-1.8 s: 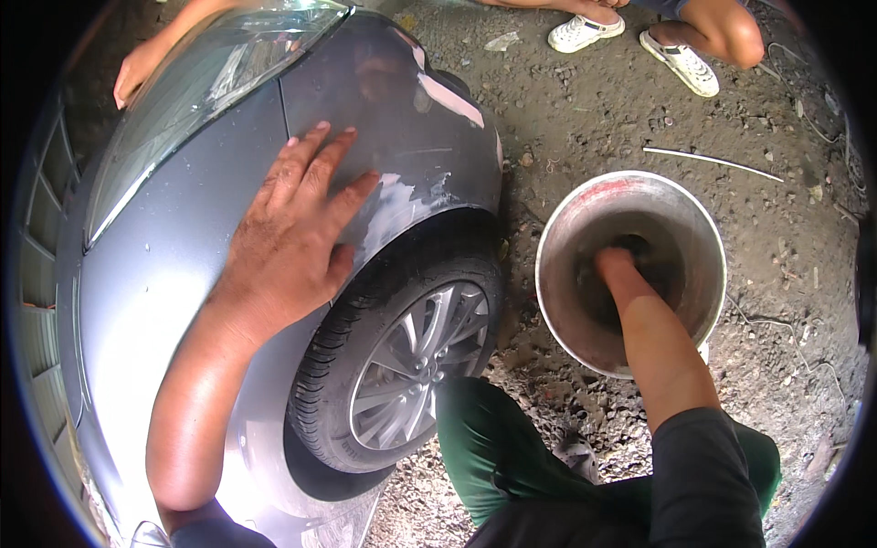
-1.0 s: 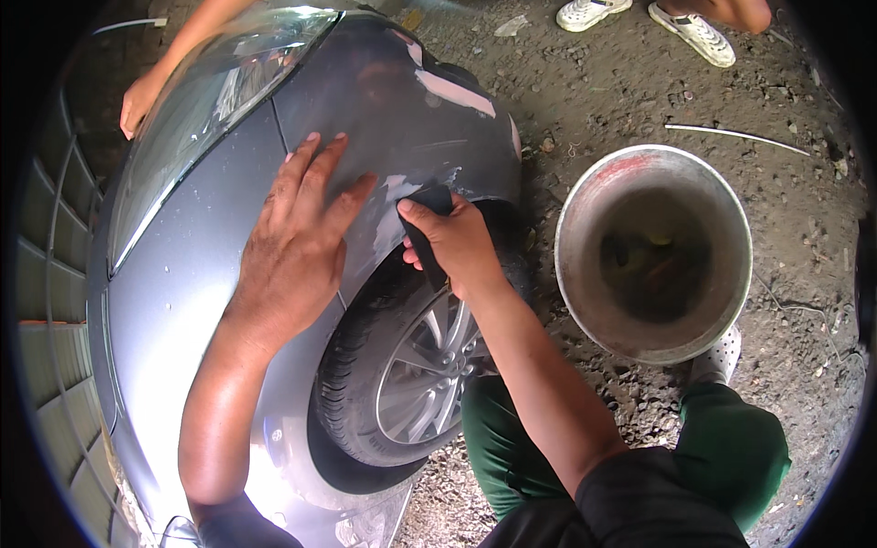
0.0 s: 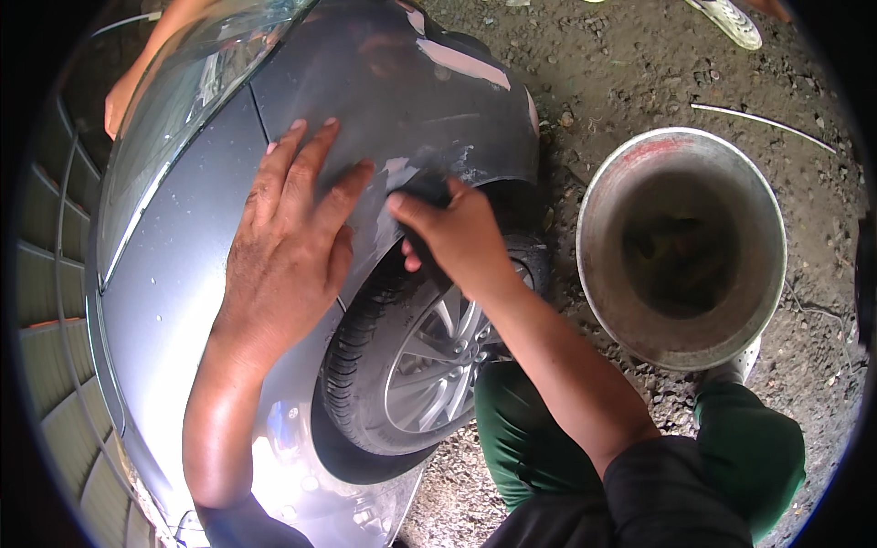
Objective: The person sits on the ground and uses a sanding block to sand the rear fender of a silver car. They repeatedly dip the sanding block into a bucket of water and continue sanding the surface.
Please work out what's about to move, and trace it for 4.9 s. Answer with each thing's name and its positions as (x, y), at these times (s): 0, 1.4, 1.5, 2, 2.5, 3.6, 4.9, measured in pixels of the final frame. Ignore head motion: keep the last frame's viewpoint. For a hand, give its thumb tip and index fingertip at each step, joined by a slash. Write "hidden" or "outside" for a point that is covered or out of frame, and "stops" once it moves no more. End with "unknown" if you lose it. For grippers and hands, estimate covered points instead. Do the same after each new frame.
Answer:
sanding block (yellow pad wrapped in dark sandpaper): (423, 222) (434, 211) (405, 247) (452, 195) (397, 242) (421, 228) (633, 185)
left hand: (320, 230)/(358, 168) (302, 213)/(323, 143) (301, 213)/(323, 147) (297, 213)/(327, 147) (299, 213)/(327, 147) (299, 212)/(331, 148) (308, 205)/(338, 142)
right hand: (390, 199)/(398, 198) (405, 190)/(409, 191) (381, 220)/(389, 223) (425, 166)/(429, 176) (381, 204)/(389, 206) (409, 192)/(413, 197) (638, 213)/(638, 195)

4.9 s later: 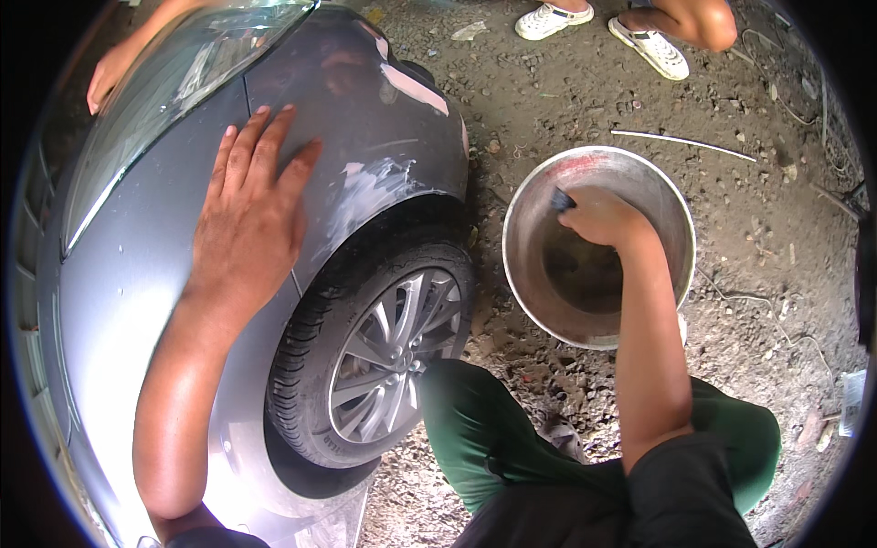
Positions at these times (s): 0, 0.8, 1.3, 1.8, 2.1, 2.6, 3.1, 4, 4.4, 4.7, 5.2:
sanding block (yellow pad wrapped in dark sandpaper): (562, 201) (379, 220) (394, 216) (398, 213) (388, 223) (407, 218) (406, 219) (371, 239) (416, 192) (385, 192) (399, 212)
right hand: (566, 224)/(566, 210) (391, 229)/(381, 190) (391, 240)/(382, 188) (385, 253)/(378, 190) (397, 243)/(378, 192) (410, 237)/(391, 192) (404, 247)/(388, 197) (391, 250)/(364, 198) (413, 226)/(418, 168) (395, 233)/(389, 184) (397, 229)/(414, 193)

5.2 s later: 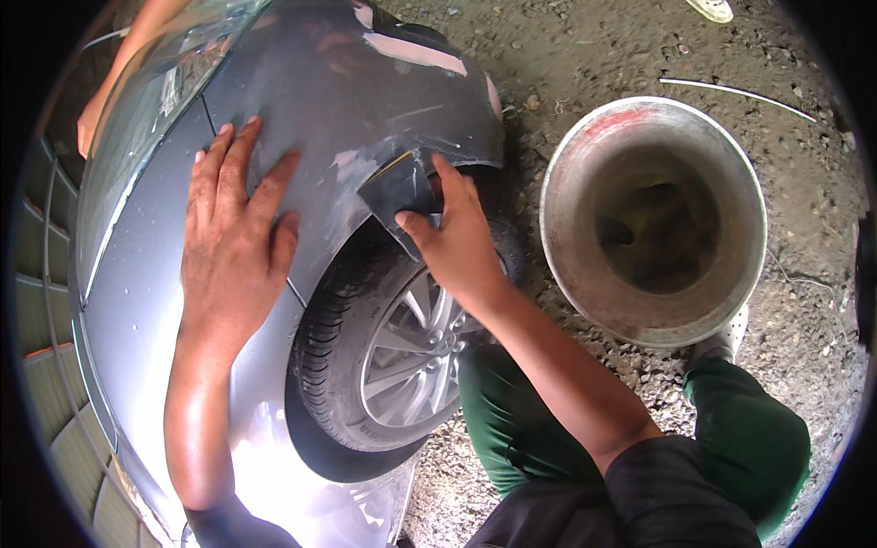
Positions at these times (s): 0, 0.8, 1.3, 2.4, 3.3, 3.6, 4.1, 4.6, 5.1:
sanding block (yellow pad wrapped in dark sandpaper): (400, 196) (592, 151) (392, 203) (388, 166) (396, 178) (397, 163) (391, 194) (395, 194) (466, 156)
right hand: (401, 215)/(416, 171) (596, 163)/(602, 173) (364, 184)/(381, 194) (363, 167)/(380, 185) (375, 178)/(394, 185) (374, 171)/(402, 182) (374, 178)/(385, 194) (382, 174)/(394, 192) (443, 167)/(487, 153)

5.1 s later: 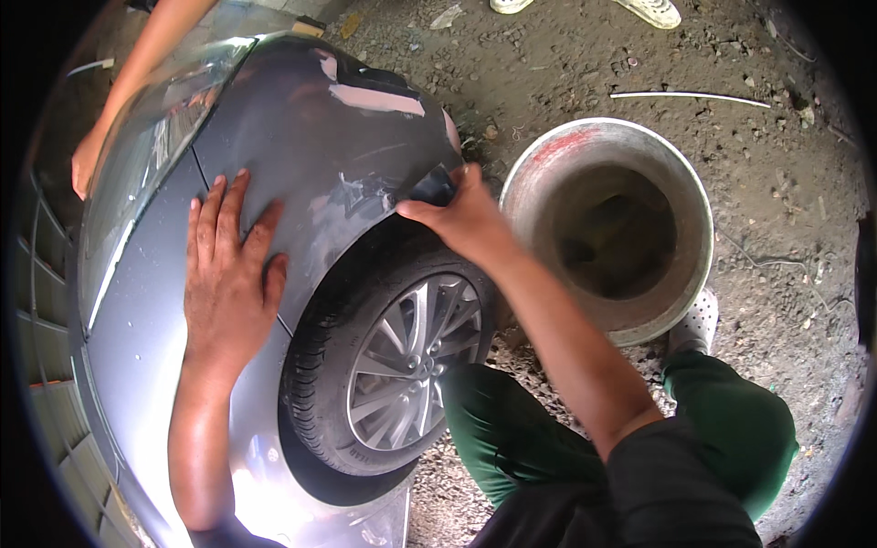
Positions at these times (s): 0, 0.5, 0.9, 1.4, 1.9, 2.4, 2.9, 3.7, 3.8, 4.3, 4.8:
sanding block (yellow pad wrapped in dark sandpaper): (433, 189) (437, 195) (442, 201) (380, 220) (389, 226) (374, 237) (377, 238) (386, 235) (367, 256) (355, 245) (343, 216)
left hand: (262, 257)/(270, 204) (268, 250)/(275, 195) (266, 252)/(272, 198) (262, 254)/(272, 200) (267, 257)/(271, 204) (315, 316)/(319, 278) (261, 256)/(267, 207) unknown
right hand: (412, 201)/(453, 185) (584, 223)/(585, 222) (448, 221)/(439, 180) (383, 245)/(366, 204) (394, 253)/(370, 212) (394, 253)/(367, 218) (387, 258)/(364, 214) (388, 260)/(367, 222) (376, 273)/(352, 237) (371, 270)/(349, 220) (372, 256)/(339, 212)

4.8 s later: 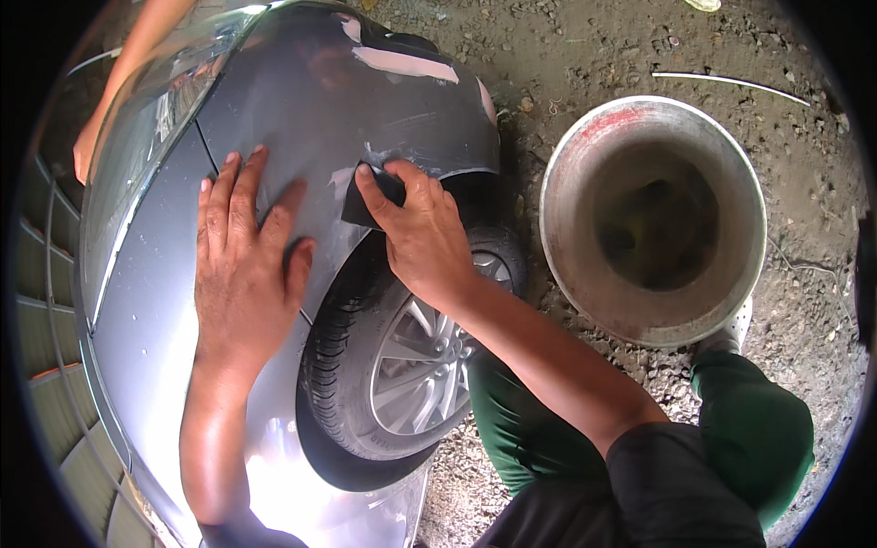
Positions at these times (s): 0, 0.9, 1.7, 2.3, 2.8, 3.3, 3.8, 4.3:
sanding block (yellow pad wrapped in dark sandpaper): (370, 196) (382, 188) (408, 200) (486, 193) (660, 201) (655, 215) (640, 252) (648, 154)
dark blue-grey sandpaper sheet: hidden hidden hidden hidden hidden hidden (661, 199) (646, 77)
right hand: (402, 239)/(366, 191) (411, 224)/(368, 182) (425, 235)/(385, 190) (513, 202)/(509, 186) (640, 223)/(641, 208) (626, 247)/(630, 245) (682, 219)/(674, 218) (663, 77)/(660, 74)

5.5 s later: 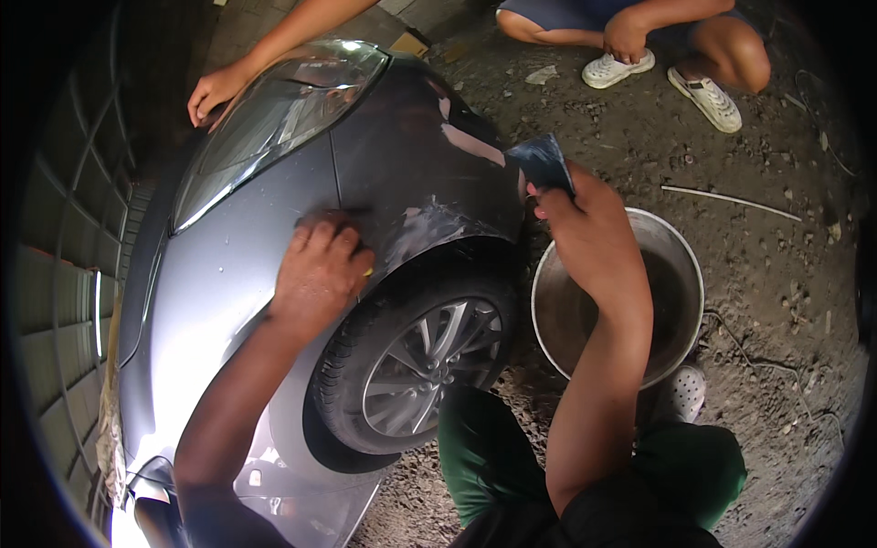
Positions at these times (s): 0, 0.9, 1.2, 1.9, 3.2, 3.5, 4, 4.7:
sanding block (yellow pad wrapped in dark sandpaper): (343, 240) (360, 190) (353, 203) (370, 219) (370, 209) (372, 211) stops
dark blue-grey sandpaper sheet: (543, 164) (449, 247) (429, 228) (397, 250) (386, 256) (408, 233) (410, 230) (418, 226)
left hand: (353, 279)/(359, 261) (347, 215)/(364, 193) (349, 220)/(355, 197) (359, 223)/(383, 194) (358, 212)/(372, 192) (359, 214)/(375, 193) (362, 214)/(377, 194) (368, 214)/(372, 205)
right hand: (549, 191)/(536, 186) (445, 259)/(458, 233) (423, 248)/(429, 211) (383, 275)/(396, 234) (387, 281)/(383, 242) (398, 263)/(399, 228) (402, 260)/(401, 225) (418, 248)/(416, 215)

